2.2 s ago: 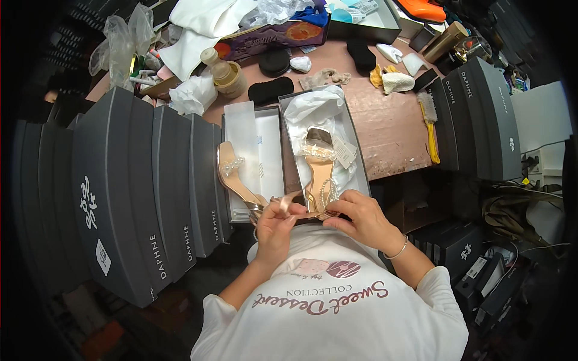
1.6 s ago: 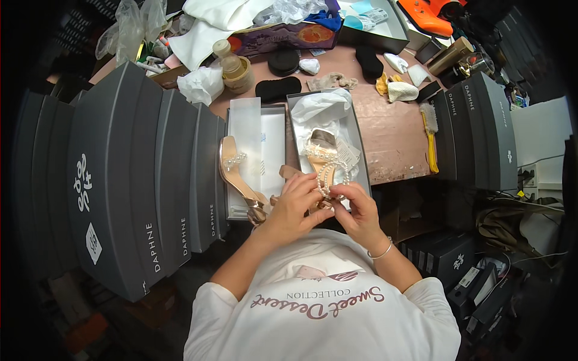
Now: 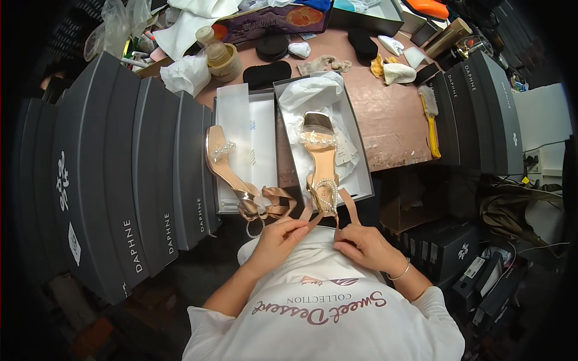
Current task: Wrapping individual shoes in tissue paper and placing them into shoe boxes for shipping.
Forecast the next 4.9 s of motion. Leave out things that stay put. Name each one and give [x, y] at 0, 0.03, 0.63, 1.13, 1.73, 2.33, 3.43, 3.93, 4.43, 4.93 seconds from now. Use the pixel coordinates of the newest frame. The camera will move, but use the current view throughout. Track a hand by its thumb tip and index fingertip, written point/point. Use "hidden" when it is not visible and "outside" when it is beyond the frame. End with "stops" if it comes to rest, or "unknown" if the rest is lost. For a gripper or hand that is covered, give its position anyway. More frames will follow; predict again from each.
gold sandal with pearl straps and ribbons: [322, 164] [321, 164] [320, 171] [320, 165] [322, 160] [324, 162] [318, 134] [318, 169] [328, 166] [343, 170]
left hand: [307, 231]/[306, 225] [305, 233]/[304, 228] [319, 276]/[320, 268] [305, 250]/[305, 240] [324, 200]/[323, 189] [331, 202]/[327, 192] [307, 150]/[320, 148] [313, 163]/[319, 178] [327, 174]/[332, 166] [335, 177]/[343, 175]
right hand: [338, 242]/[341, 237] [338, 245]/[340, 239] [329, 250]/[330, 245] [319, 257]/[318, 260] [340, 144]/[339, 129] [317, 143]/[311, 132] [320, 145]/[303, 120] [315, 206]/[296, 184] [342, 176]/[338, 146] [351, 174]/[347, 152]

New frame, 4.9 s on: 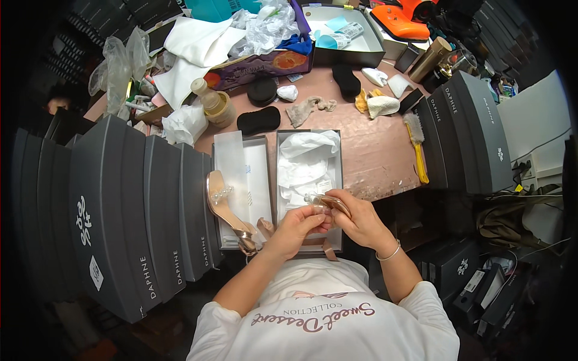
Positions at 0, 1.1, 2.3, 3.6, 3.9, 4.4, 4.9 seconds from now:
gold sandal with pearl straps and ribbons: [329, 209] [330, 217] [332, 216] [326, 197] [337, 195] [344, 115] [359, 44]
left hand: [323, 216]/[330, 213] [329, 217]/[333, 224] [333, 216]/[339, 218] [315, 193]/[325, 196] [319, 185]/[331, 188] [318, 96]/[337, 101] [330, 24]/[349, 36]
right hand: [336, 212]/[332, 193] [342, 224]/[335, 203] [342, 220]/[336, 202] [340, 189]/[331, 182] [349, 176]/[332, 172] [353, 97]/[342, 90] [385, 26]/[388, 28]

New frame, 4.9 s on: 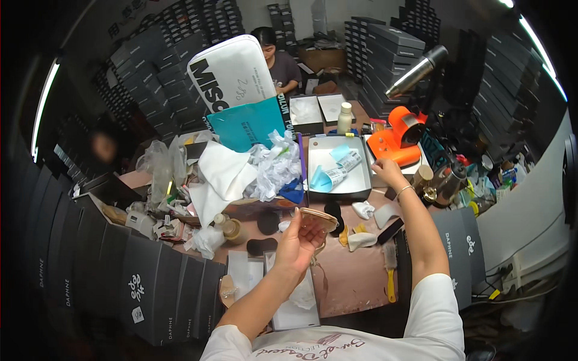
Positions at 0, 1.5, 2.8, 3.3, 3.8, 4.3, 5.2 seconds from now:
gold sandal with pearl straps and ribbons: [313, 226] [362, 167] [362, 133] stops
left hand: [294, 211]/[308, 218] [360, 165]/[361, 166] [362, 114]/[366, 117] stops
right hand: [371, 166]/[376, 164] [369, 153]/[366, 158] [377, 110]/[366, 116] stops

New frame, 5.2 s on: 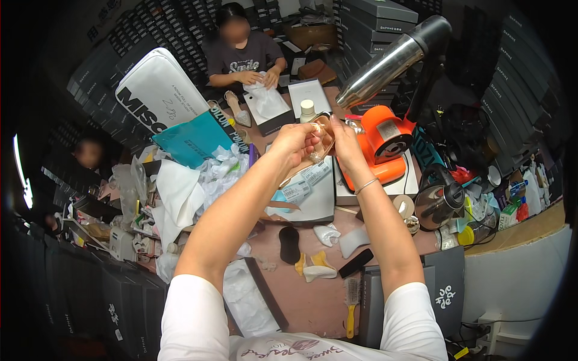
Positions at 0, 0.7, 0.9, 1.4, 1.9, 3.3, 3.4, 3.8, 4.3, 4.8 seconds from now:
left hand: [314, 125]/[318, 128] [310, 126]/[311, 130] [309, 127]/[310, 129] [317, 132]/[313, 130] [319, 133]/[322, 130] [316, 132]/[321, 133] [316, 132]/[320, 132] [319, 133]/[322, 131] stops
right hand: [334, 116]/[320, 124] [326, 121]/[314, 128] [327, 121]/[313, 128] [330, 121]/[317, 127] [340, 115]/[324, 123] [325, 134]/[323, 130] stops

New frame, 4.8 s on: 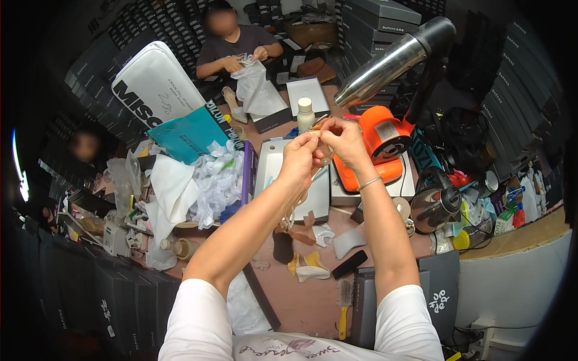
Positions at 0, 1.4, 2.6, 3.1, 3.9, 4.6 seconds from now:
gold sandal with pearl straps and ribbons: [316, 159] [319, 148] [203, 269] [235, 313] [236, 316] [240, 316]
left hand: [316, 135]/[321, 134] [313, 125]/[319, 125] [192, 265]/[198, 262] [232, 312]/[236, 309] [240, 314]/[245, 310] [246, 315]/[250, 311]
right hand: [322, 133]/[322, 133] [332, 122]/[337, 122] [208, 254]/[204, 250] [240, 311]/[239, 306] [243, 310]/[244, 308] [249, 311]/[249, 309]

